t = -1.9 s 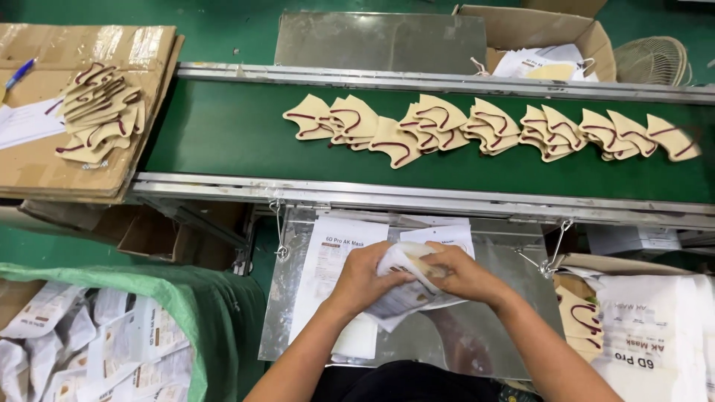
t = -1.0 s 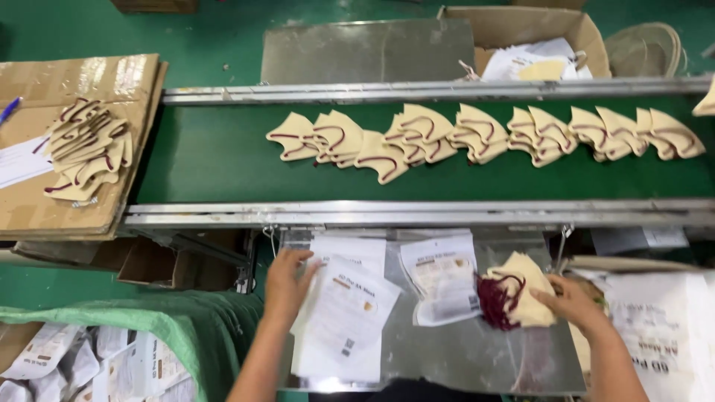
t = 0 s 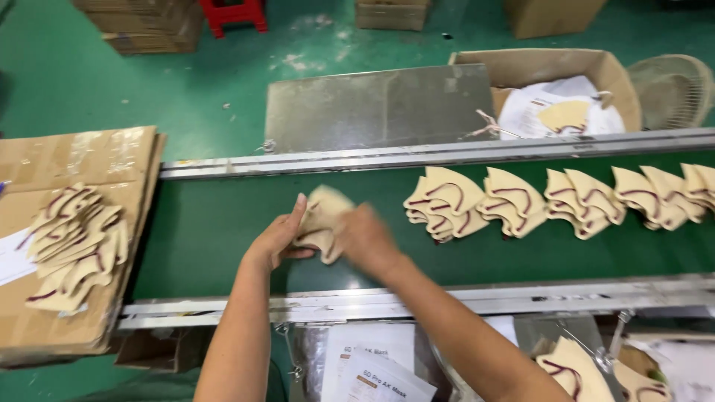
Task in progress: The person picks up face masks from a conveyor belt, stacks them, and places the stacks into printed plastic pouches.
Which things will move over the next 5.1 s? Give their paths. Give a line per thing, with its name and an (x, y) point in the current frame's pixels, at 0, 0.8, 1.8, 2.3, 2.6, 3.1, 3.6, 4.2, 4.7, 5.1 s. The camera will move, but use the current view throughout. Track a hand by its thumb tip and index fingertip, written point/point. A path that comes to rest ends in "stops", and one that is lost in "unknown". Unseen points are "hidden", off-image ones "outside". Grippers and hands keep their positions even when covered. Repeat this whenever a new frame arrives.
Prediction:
stack of beige face masks: (322, 223) (364, 240) (462, 233) (450, 259) (458, 252) (460, 252) (404, 245) (419, 227) (396, 234) (398, 245)
left hand: (310, 207)/(312, 222) (354, 240)/(345, 226) (444, 236)/(432, 216) (448, 271)/(437, 226) (455, 282)/(446, 211) (450, 268)/(444, 202) (400, 267)/(403, 206) (342, 252)/(308, 218) (295, 234)/(287, 220) (405, 278)/(391, 216)
right hand: (340, 234)/(344, 229) (421, 226)/(434, 197) (481, 263)/(497, 211) (442, 269)/(441, 227) (446, 262)/(458, 205) (455, 270)/(463, 208) (387, 268)/(402, 216) (413, 222)/(412, 211) (392, 237)/(396, 231) (405, 274)/(404, 214)

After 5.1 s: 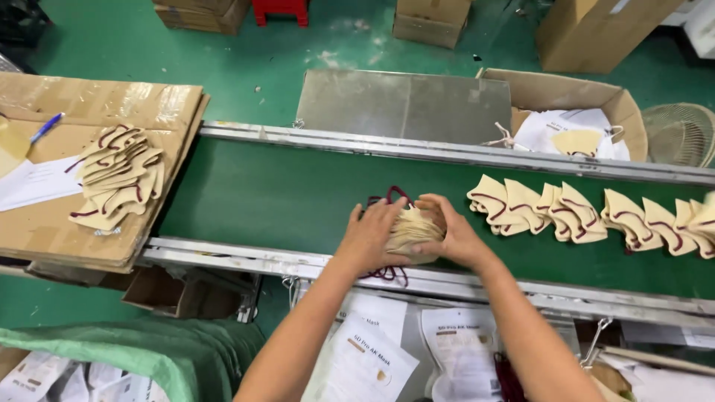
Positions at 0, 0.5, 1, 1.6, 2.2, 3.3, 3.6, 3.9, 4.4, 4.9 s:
white printed plastic pouch: (364, 362) (364, 362) (364, 362) (405, 394) outside outside outside outside outside outside
stack of beige face masks: (409, 232) (397, 246) (429, 286) (441, 344) (468, 342) (445, 370) (444, 374) (453, 382) hidden hidden
left hand: (410, 264)/(407, 204) (391, 267)/(400, 223) (366, 340)/(342, 321) (406, 353)/(396, 332) outside/(417, 389) outside/(406, 345) outside/(413, 374) outside/(435, 382) (438, 389)/(431, 376) (412, 390)/(409, 389)
right hand: (411, 258)/(418, 206) (385, 274)/(399, 230) (444, 291)/(442, 265) (426, 385)/(429, 328) (463, 358)/(475, 321) outside/(437, 378) outside/(442, 384) outside/(443, 395) outside/(434, 390) outside/(420, 389)

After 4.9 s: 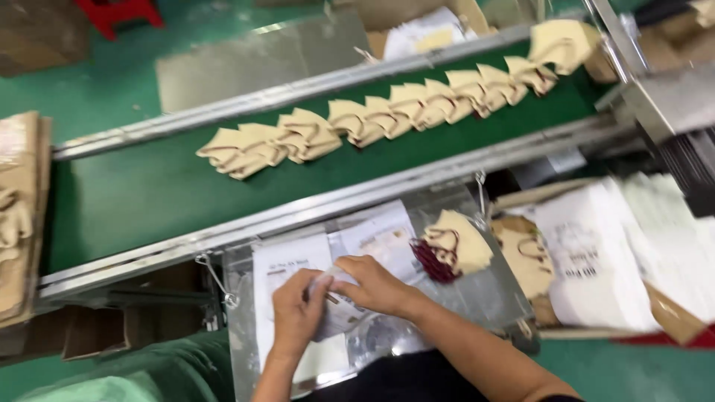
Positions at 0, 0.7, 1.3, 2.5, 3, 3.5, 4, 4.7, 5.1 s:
white printed plastic pouch: (337, 306) (350, 317) (380, 245) (373, 245) stops
stack of beige face masks: hidden hidden hidden (262, 149) (248, 154) (241, 157) (226, 167) (282, 174) (272, 158)
left hand: (328, 281)/(327, 281) (328, 272)/(328, 273) (374, 271)/(367, 251) (155, 156)/(132, 152) (185, 165)/(154, 167) (194, 154)/(178, 172) (198, 163)/(203, 170) (292, 195)/(262, 154) (278, 179)/(256, 141)
right hand: (331, 291)/(338, 278) (373, 314)/(370, 313) (461, 249)/(467, 236) (364, 142)/(358, 117) (332, 133)/(326, 124) (298, 148)/(292, 134) (251, 165)/(244, 137) (278, 186)/(258, 125) (264, 180)/(260, 143)

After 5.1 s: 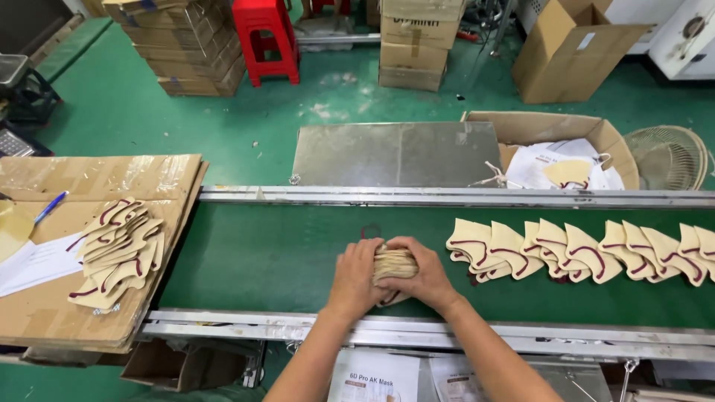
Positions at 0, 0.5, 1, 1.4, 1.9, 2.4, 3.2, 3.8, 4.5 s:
stack of beige face masks: (393, 266) (386, 280) (406, 271) (366, 300) (374, 291) (420, 348) outside outside outside
white printed plastic pouch: (374, 380) (374, 380) (374, 380) (374, 380) (374, 380) outside outside outside outside
left hand: (389, 286)/(381, 242) (386, 301)/(380, 241) (340, 279)/(292, 243) (363, 316)/(338, 242) (371, 314)/(374, 255) (370, 383)/(368, 378) outside outside outside
right hand: (382, 291)/(387, 248) (369, 298)/(382, 247) (384, 274)/(392, 257) (349, 285)/(353, 255) (365, 317)/(372, 269) (436, 339)/(430, 309) outside outside outside/(459, 398)

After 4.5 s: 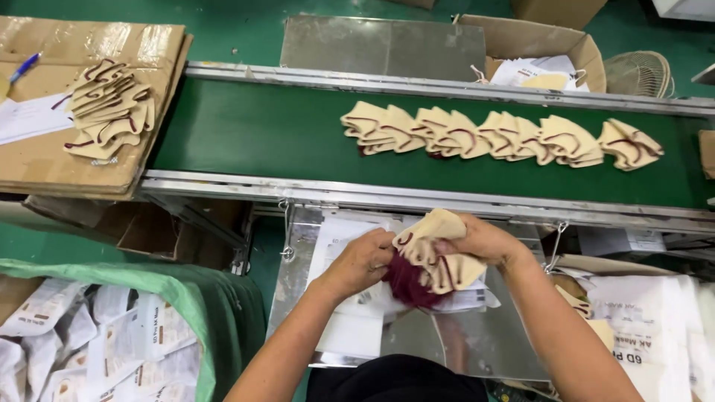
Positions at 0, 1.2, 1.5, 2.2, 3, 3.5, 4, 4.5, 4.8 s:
white printed plastic pouch: (443, 255) (443, 255) (443, 255) (443, 255) (443, 255) (503, 269) (510, 269) stops
stack of beige face masks: (433, 257) (429, 255) (436, 274) hidden hidden hidden hidden hidden hidden
white printed plastic pouch: (385, 288) (408, 292) (422, 295) (407, 287) (374, 259) (448, 272) (440, 263) stops
stack of beige face masks: hidden hidden hidden hidden (376, 125) (376, 125) (351, 122) (324, 125) (329, 122)
left hand: (391, 269)/(390, 265) (428, 271)/(411, 244) (439, 279)/(420, 252) (406, 255)/(400, 256) (347, 220)/(349, 224) (452, 285)/(453, 260) (383, 240)/(384, 229) (284, 111)/(242, 104) (312, 117)/(299, 130)
right hand: (431, 251)/(422, 235) (443, 276)/(436, 265) (443, 279)/(444, 279) (402, 267)/(406, 258) (452, 278)/(449, 283) (515, 223)/(544, 202) (436, 137)/(431, 123) (326, 158)/(342, 109) (364, 128)/(367, 110)

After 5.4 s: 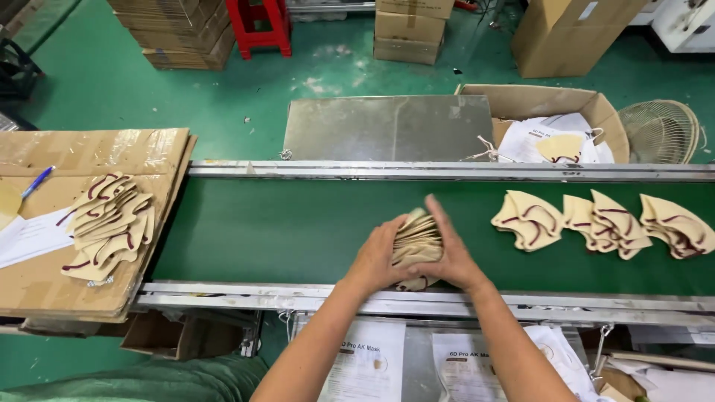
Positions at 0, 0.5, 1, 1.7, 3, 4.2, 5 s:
stack of beige face masks: (416, 246) (400, 241) (379, 243) (395, 244) (464, 316) outside (445, 376)
white printed plastic pouch: (364, 362) (364, 362) (364, 362) (364, 362) (362, 399) (421, 392) (423, 394)
left hand: (417, 273)/(403, 215) (401, 277)/(390, 215) (374, 258)/(371, 221) (355, 261)/(332, 205) (363, 356)/(361, 350) outside (446, 398)/(405, 332)
right hand: (406, 277)/(420, 204) (390, 267)/(397, 216) (370, 251)/(376, 209) (381, 219)/(387, 213) (469, 304)/(477, 272) (513, 400)/(483, 350) (456, 387)/(436, 339)

